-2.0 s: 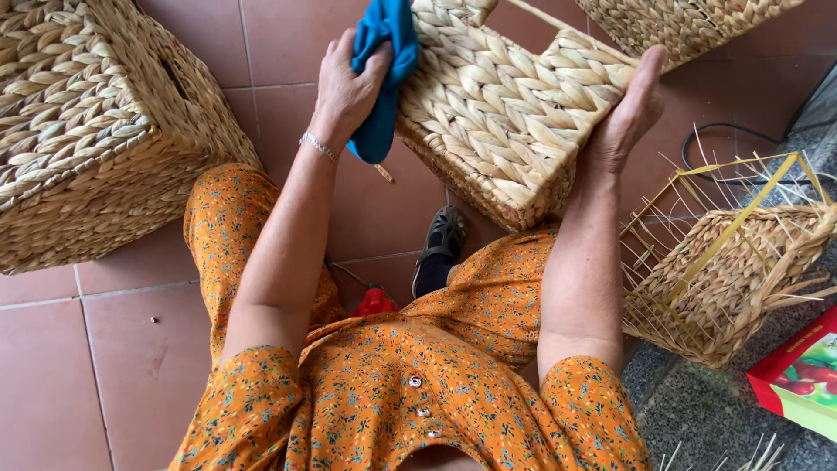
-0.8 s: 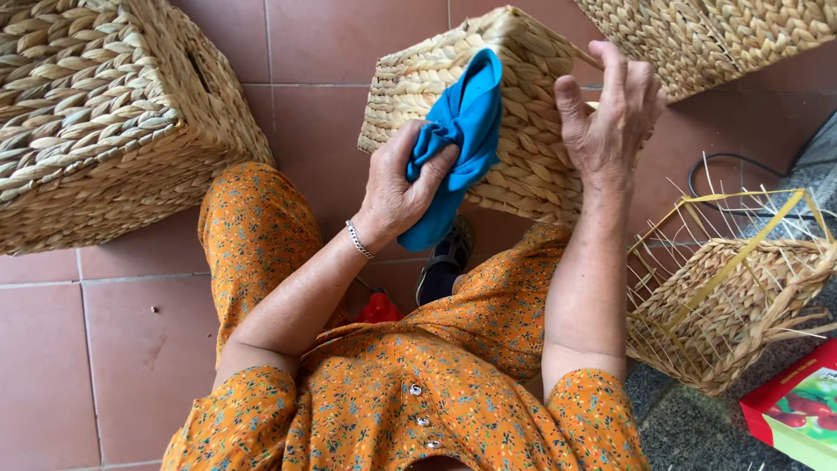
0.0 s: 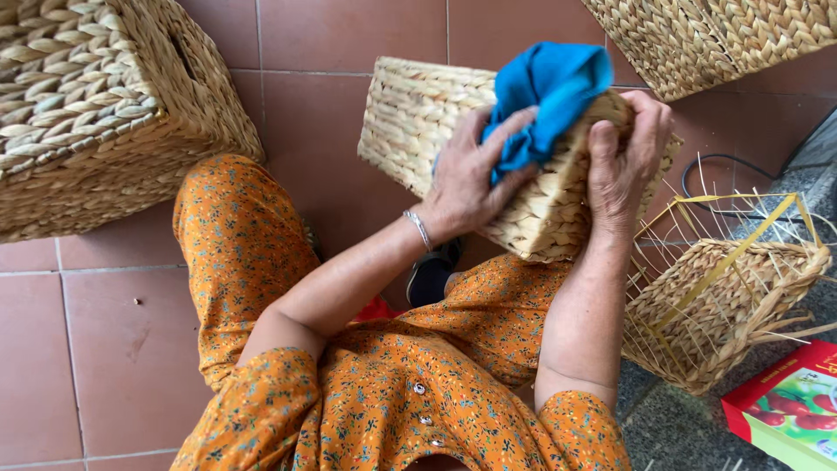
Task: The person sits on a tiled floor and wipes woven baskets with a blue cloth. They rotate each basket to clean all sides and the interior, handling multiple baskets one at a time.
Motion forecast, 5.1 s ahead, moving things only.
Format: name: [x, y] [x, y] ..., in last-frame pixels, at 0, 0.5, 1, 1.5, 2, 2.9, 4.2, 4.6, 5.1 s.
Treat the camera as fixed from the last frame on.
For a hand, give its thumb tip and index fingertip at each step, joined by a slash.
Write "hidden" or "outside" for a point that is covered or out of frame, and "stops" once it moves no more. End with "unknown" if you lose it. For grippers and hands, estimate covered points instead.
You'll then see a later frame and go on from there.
small rectangular woven basket: [504, 157] [514, 137] [544, 142] [540, 142] [558, 152] [526, 170] [534, 163] [518, 188] [527, 185]
blue cloth: [547, 98] [419, 105] [476, 50] [587, 110] [422, 78] [413, 92] [511, 130] [544, 102] [471, 115]
left hand: [524, 168]/[518, 110] [435, 105]/[423, 102] [479, 87]/[466, 62] [559, 176]/[560, 143] [441, 83]/[421, 77] [432, 90]/[407, 73] [505, 151]/[497, 124] [535, 116]/[529, 94] [481, 128]/[475, 110]
right hand: [600, 123]/[621, 104] [630, 106]/[642, 95] [693, 133]/[693, 111] [698, 145]/[694, 125] [704, 160]/[698, 136] [627, 168]/[678, 137] [608, 149]/[664, 121] [611, 196]/[669, 164] [603, 186]/[659, 155]

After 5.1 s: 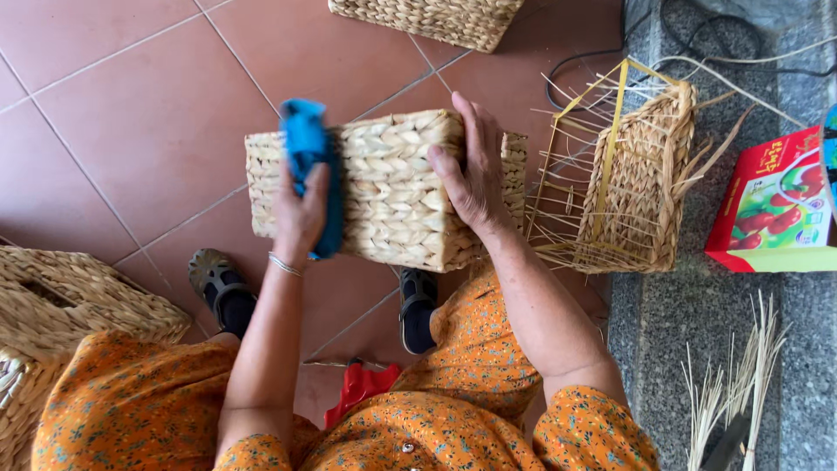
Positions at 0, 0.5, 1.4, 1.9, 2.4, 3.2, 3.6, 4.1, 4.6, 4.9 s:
small rectangular woven basket: [379, 190] [401, 188] [381, 190] [370, 194] [377, 193] [396, 176] [383, 174] [423, 155] stops
blue cloth: [310, 164] [290, 154] [262, 167] [405, 170] [244, 180] [279, 161] [414, 142] [291, 128] [331, 207] [335, 188]
left hand: [323, 168]/[313, 157] [295, 145]/[277, 143] [270, 161]/[252, 162] [400, 204]/[384, 180] [249, 166]/[228, 162] [288, 147]/[267, 144] [415, 179]/[397, 163] [297, 121]/[275, 119] [313, 182]/[314, 174] [324, 174]/[309, 161]
right hand: [432, 152]/[459, 99] [463, 150]/[489, 106] [446, 151]/[469, 103] [439, 146]/[455, 103] [444, 147]/[460, 108] [480, 130]/[494, 98] [481, 121]/[498, 87] [520, 111]/[523, 88] [537, 99]/[544, 76] [510, 110]/[507, 109]

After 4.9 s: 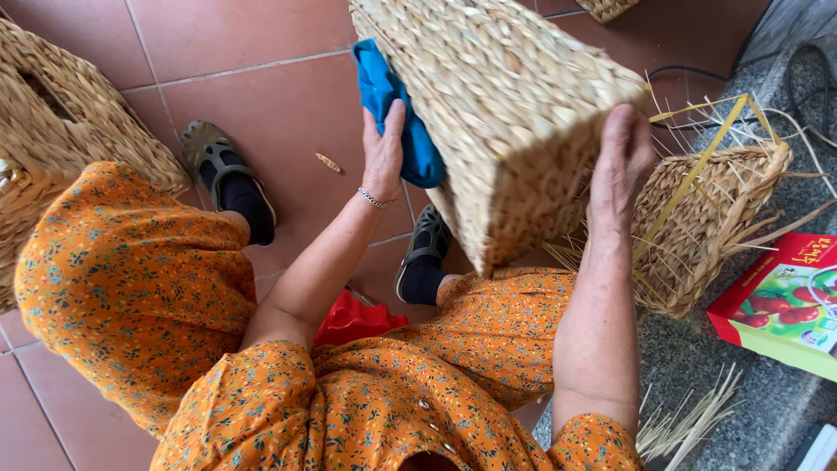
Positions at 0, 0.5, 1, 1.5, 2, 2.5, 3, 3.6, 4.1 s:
small rectangular woven basket: [504, 118] [469, 121] [437, 116] [448, 101] [469, 96] [471, 100] [463, 100] [472, 103] [432, 82]
blue cloth: [395, 115] [350, 74] [350, 74] [501, 73] [353, 104] [452, 62] [462, 63] [370, 38] [505, 49]
left hand: [392, 96]/[377, 73] [360, 85]/[350, 57] [365, 79]/[348, 38] [483, 144]/[477, 80] [374, 104]/[358, 96] [444, 98]/[436, 64] [472, 102]/[461, 75] [372, 28]/[358, 17] [484, 102]/[476, 65]
right hand: [628, 113]/[616, 108] [566, 109]/[538, 127] [565, 85]/[539, 101] [573, 84]/[601, 66] [580, 81]/[595, 60] [581, 97]/[581, 76] [565, 84]/[579, 63] [565, 96]/[580, 72] [536, 58]/[566, 31]

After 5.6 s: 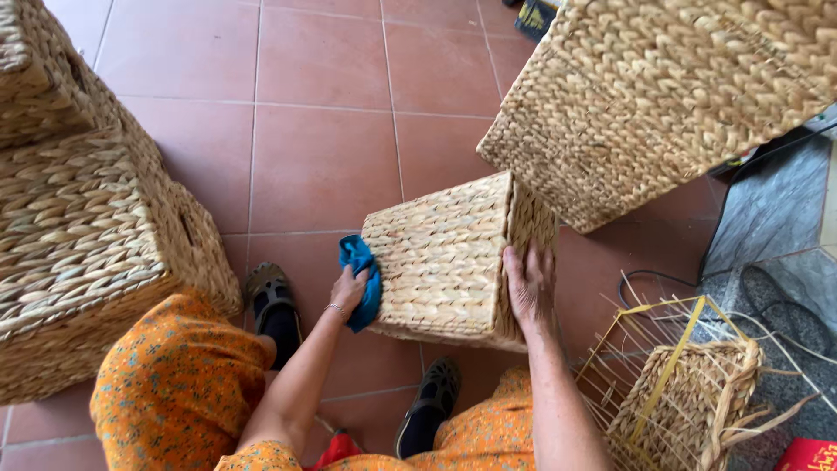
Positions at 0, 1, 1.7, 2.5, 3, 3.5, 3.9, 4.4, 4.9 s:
small rectangular woven basket: [455, 262] [460, 263] [466, 268] [471, 273] [479, 292] [493, 289] [488, 289] [498, 289] [485, 278]
blue cloth: [361, 277] [375, 276] [387, 261] [450, 233] [438, 269] [383, 286] [467, 275] [375, 288] [523, 288]
left hand: [376, 260]/[360, 257] [388, 265]/[375, 263] [391, 258]/[381, 253] [451, 244]/[441, 226] [453, 289]/[438, 274] [388, 286]/[377, 278] [473, 310]/[463, 293] [383, 280]/[370, 273] [512, 330]/[502, 301]
right hand: [510, 251]/[538, 239] [519, 255]/[545, 243] [528, 259]/[551, 247] [555, 272]/[548, 265] [567, 279]/[552, 270] [579, 285]/[558, 274] [583, 284]/[567, 275] [582, 286]/[566, 277] [579, 277]/[561, 269]

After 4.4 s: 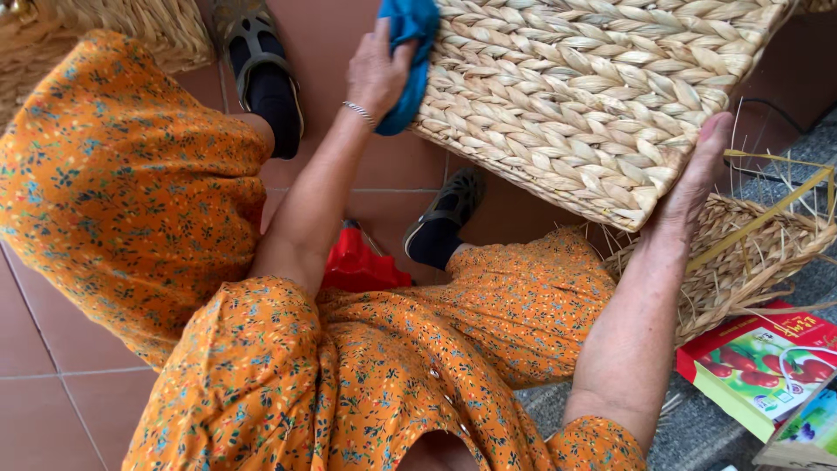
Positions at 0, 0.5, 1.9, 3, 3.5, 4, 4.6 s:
small rectangular woven basket: [588, 92] [577, 69] [559, 82] [546, 87] [560, 88] [549, 90] [545, 81]
blue cloth: [408, 50] [649, 112] [392, 8] [418, 44] [500, 64] [346, 87] [345, 8]
left hand: [421, 39]/[403, 21] [598, 168]/[604, 124] outside [433, 54]/[412, 39] [492, 89]/[489, 54] [335, 24]/[360, 25] outside
right hand: [735, 126]/[697, 95] [739, 111]/[699, 80] [711, 143]/[670, 113] [706, 120]/[678, 90] [722, 120]/[686, 89] [730, 101]/[700, 70] [631, 220]/[742, 101]

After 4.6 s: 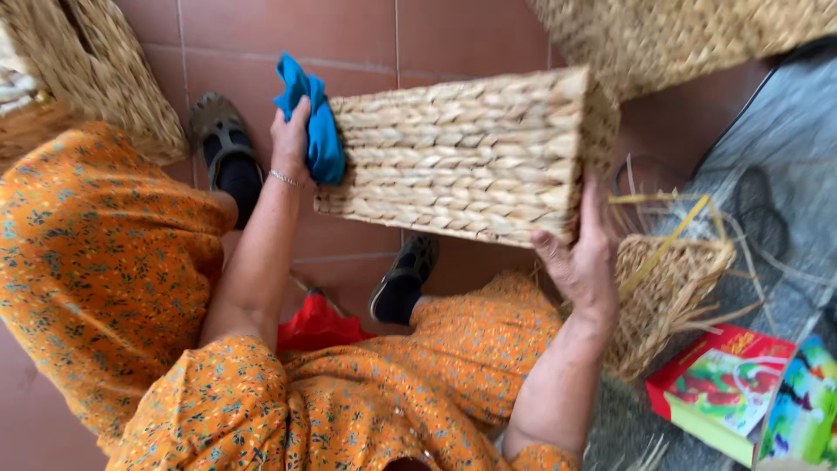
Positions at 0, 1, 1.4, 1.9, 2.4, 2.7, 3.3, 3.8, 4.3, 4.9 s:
small rectangular woven basket: [468, 157] [464, 128] [473, 148] [489, 163] [464, 164] [470, 158] [466, 154] [454, 160] [461, 168] [490, 164]
blue cloth: [311, 120] [333, 109] [430, 103] [396, 106] [508, 108] [440, 111] [473, 115] [384, 94] [533, 145] [377, 119]
left hand: [303, 83]/[306, 73] [347, 84]/[325, 68] [449, 106]/[433, 92] [412, 94]/[393, 82] [510, 134]/[490, 115] [451, 114]/[437, 98] [484, 136]/[469, 121] [385, 88]/[368, 55] [511, 200]/[511, 161] [394, 120]/[376, 113]
right hand: [541, 238]/[598, 154] [450, 177]/[510, 99] [525, 146]/[553, 144] [533, 155]/[602, 105] [541, 143]/[600, 99] [568, 130]/[612, 85] [576, 126]/[627, 82] [546, 148]/[607, 90] [545, 158]/[599, 113] [589, 163]/[630, 117]

